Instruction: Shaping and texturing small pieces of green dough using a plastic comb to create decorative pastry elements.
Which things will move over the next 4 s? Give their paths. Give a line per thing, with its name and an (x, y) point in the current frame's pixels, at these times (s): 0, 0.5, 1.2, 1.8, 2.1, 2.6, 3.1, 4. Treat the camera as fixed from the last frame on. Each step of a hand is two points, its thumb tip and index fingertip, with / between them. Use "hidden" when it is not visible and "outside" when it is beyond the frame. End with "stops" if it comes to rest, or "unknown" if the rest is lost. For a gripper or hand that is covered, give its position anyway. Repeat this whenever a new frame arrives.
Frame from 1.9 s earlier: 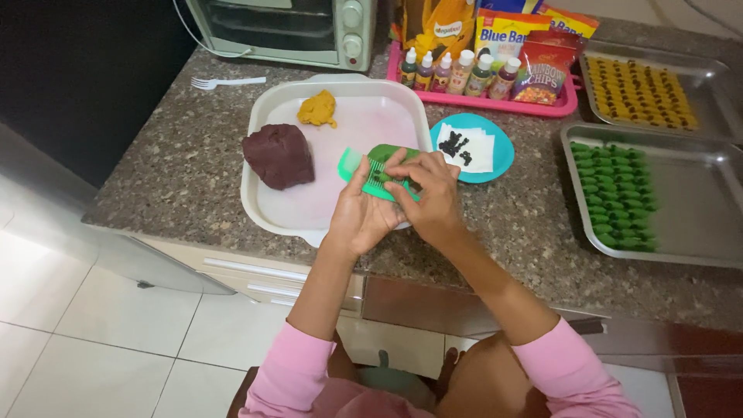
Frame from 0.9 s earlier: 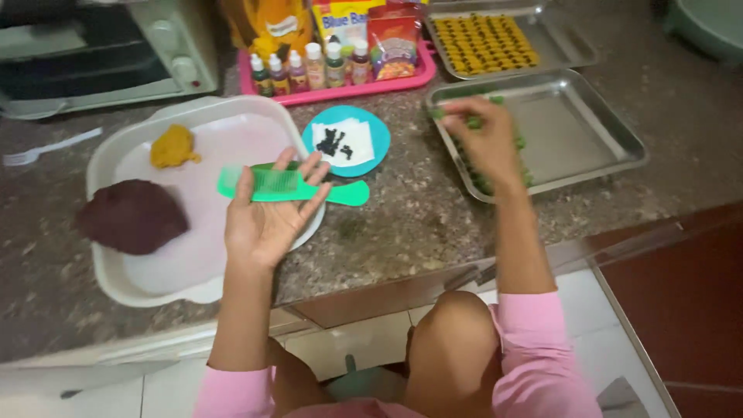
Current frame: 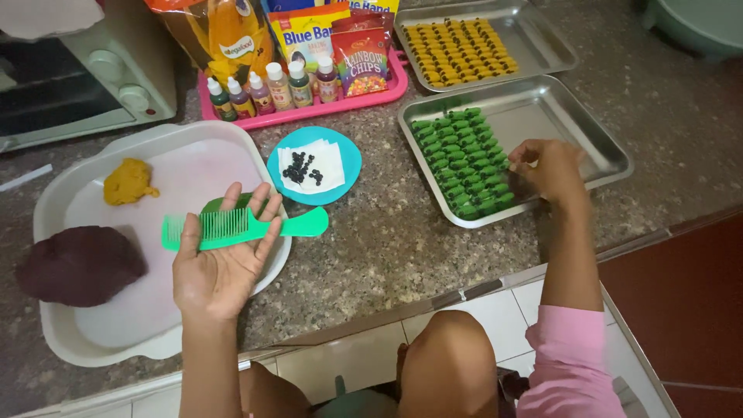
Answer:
green plastic comb: (244, 228) (240, 226) (167, 236) (170, 233) (173, 232) (173, 234) (185, 226) (170, 215)
left hand: (190, 212)/(238, 186) (186, 213)/(232, 184) (96, 244)/(127, 195) (110, 241)/(134, 195) (113, 241)/(135, 197) (112, 243)/(132, 199) (126, 231)/(149, 189) (118, 216)/(135, 182)
right hand: (515, 167)/(509, 162) (512, 144)/(505, 133) (263, 227)/(267, 220) (262, 225)/(243, 210) (253, 220)/(234, 217) (263, 234)/(252, 243) (233, 252)/(185, 256) (264, 230)/(217, 196)

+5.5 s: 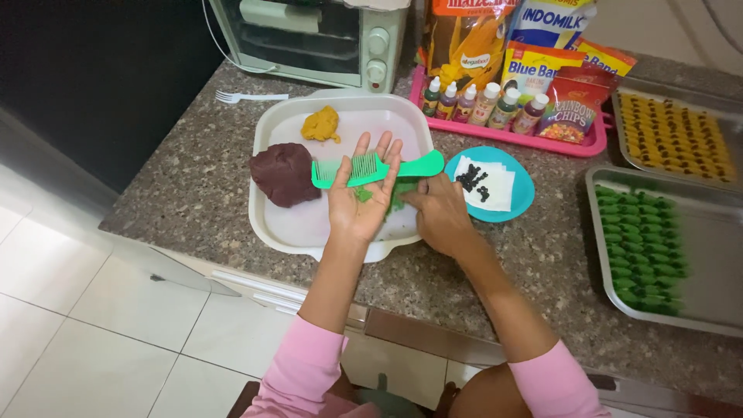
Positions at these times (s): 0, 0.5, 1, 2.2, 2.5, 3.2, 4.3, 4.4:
green plastic comb: (375, 170) (375, 169) (378, 167) (390, 170) (388, 170) (384, 168) (391, 173) (397, 172)
small green dough piece: (362, 194) (363, 192) (365, 195) (378, 194) (373, 196) (372, 198) hidden hidden
left hand: (347, 154)/(366, 134) (348, 152)/(367, 132) (353, 149)/(373, 130) (368, 151)/(397, 131) (364, 151)/(391, 134) (360, 148)/(387, 128) (349, 136)/(389, 127) (351, 141)/(394, 131)
right hand: (422, 205)/(401, 202) (422, 208)/(401, 186) (383, 214)/(363, 207) (377, 196)/(376, 193) (382, 198)/(373, 181) (391, 189)/(380, 181) (324, 182)/(321, 132) (303, 212)/(300, 145)

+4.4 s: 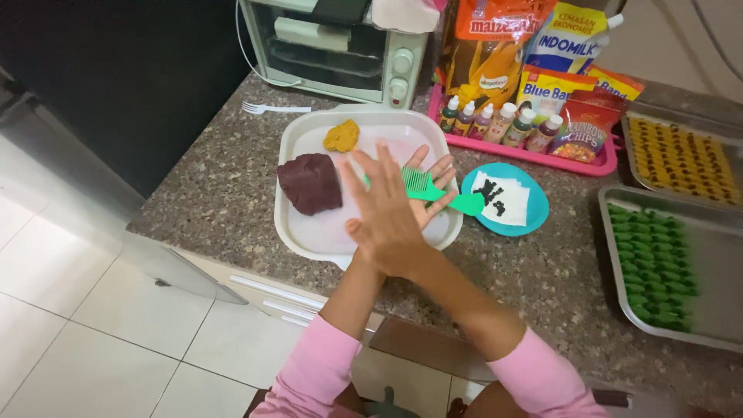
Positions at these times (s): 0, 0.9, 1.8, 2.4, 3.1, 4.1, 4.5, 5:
green plastic comb: (423, 187) hidden (430, 193) (394, 186) (409, 184) (393, 180) (397, 182) (401, 184)
small green dough piece: hidden hidden hidden (402, 216) (399, 206) (393, 212) (396, 214) (400, 193)
left hand: (379, 156)/(420, 148) (371, 153)/(417, 149) (368, 160)/(415, 149) (367, 161)/(419, 153) (366, 165)/(408, 151) (363, 172)/(409, 160) (360, 163)/(403, 148) (361, 165)/(407, 147)
right hand: (341, 223)/(338, 158) (385, 150)/(426, 117) (376, 169)/(387, 134) (395, 149)/(406, 118) (420, 163)/(425, 134) (402, 156)/(409, 129) (408, 152)/(412, 132) (391, 201)/(398, 194)

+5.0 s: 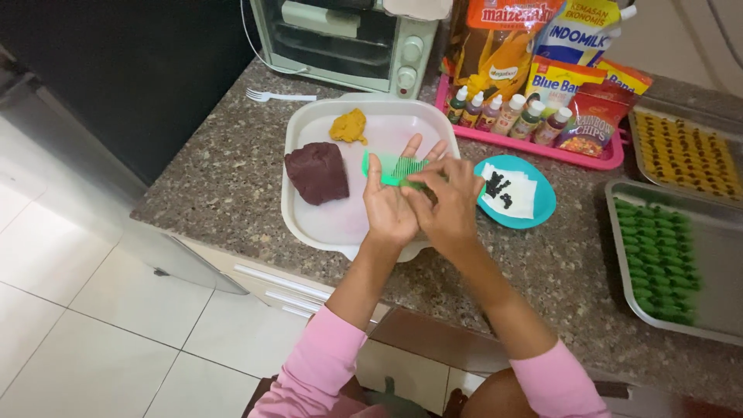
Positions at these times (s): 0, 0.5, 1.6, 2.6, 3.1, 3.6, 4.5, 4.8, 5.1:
green plastic comb: (411, 174) (400, 173) (432, 184) (419, 181) (422, 183) (433, 186) stops
small green dough piece: (411, 183) hidden (427, 172) hidden hidden (427, 172) (435, 175) stops
left hand: (371, 154)/(418, 137) (372, 154)/(419, 141) (394, 151)/(437, 145) (397, 152)/(446, 148) (412, 158)/(449, 155) (412, 155)/(446, 149) (419, 166)/(449, 159) (418, 165)/(447, 158) (416, 162)/(445, 154)
right hand: (401, 191)/(409, 185) (407, 136)/(417, 114) (417, 182)/(430, 154) (425, 142)/(428, 126) (431, 110)/(439, 108) (490, 135)/(476, 119) (444, 186)/(449, 178) (443, 186)/(447, 179) (455, 195)/(448, 171)

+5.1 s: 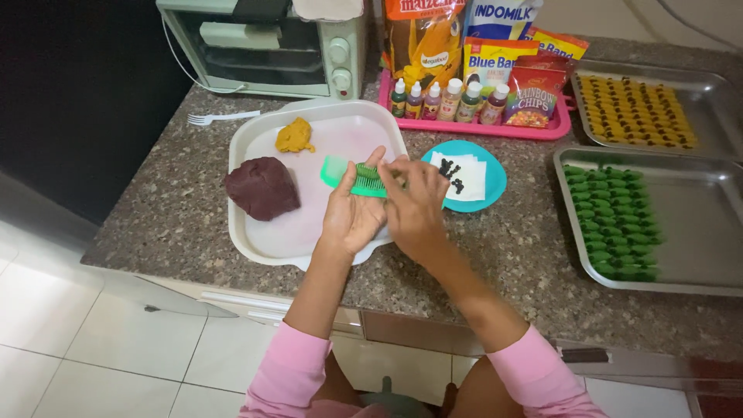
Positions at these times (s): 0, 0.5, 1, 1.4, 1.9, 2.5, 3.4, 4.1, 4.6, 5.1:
green plastic comb: (373, 185) (374, 186) (395, 199) (396, 199) (395, 198) (396, 202) (394, 197) (391, 197) (383, 194) (384, 196)
small green dough piece: (368, 172) (368, 174) (385, 184) (387, 184) (386, 183) (396, 186) (390, 184) stops
left hand: (352, 162)/(382, 149) (352, 163)/(383, 150) (370, 169)/(405, 163) (372, 169)/(408, 163) (372, 170)/(408, 164) (386, 170)/(418, 169) (377, 169)/(410, 165) (372, 168)/(406, 165) (370, 160)/(400, 170) (375, 166)/(401, 181)
right hand: (391, 190)/(378, 167) (424, 176)/(411, 160) (478, 190)/(473, 188) (473, 192)/(469, 189) (470, 188)/(471, 187) (400, 189)/(400, 181) (470, 182)/(470, 184) (435, 179)/(440, 177) (379, 182)/(384, 184) (376, 184)/(389, 185)

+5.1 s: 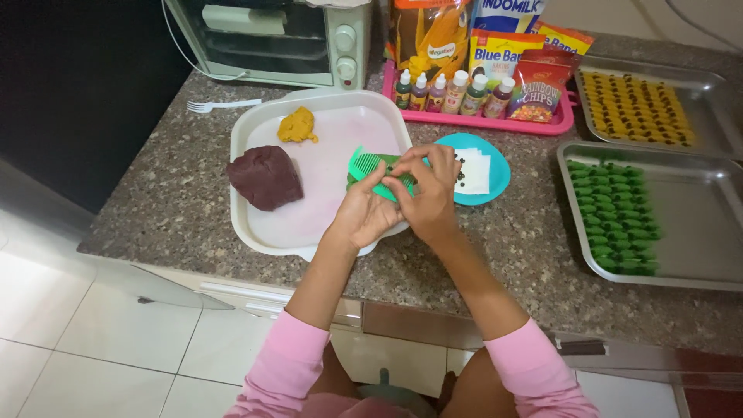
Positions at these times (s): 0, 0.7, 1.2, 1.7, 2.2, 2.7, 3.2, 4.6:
green plastic comb: (388, 187) (388, 180) (390, 182) (393, 182) (397, 181) (404, 177) (404, 177) (356, 166)
small green dough piece: (391, 173) (388, 169) (393, 169) (456, 164) (642, 179) (664, 245) (664, 244) (649, 240)
left hand: (379, 156)/(405, 172) (368, 153)/(404, 144) (373, 154)/(409, 147) (368, 152)/(401, 144) (373, 153)/(405, 145) (386, 150)/(413, 146) (382, 150)/(413, 146) (321, 155)/(343, 129)
right hand: (382, 175)/(395, 176) (390, 178)/(396, 160) (396, 175)/(399, 167) (456, 170)/(463, 160) (630, 191)/(638, 180) (674, 252)/(671, 241) (674, 253)/(673, 243) (417, 188)/(401, 172)

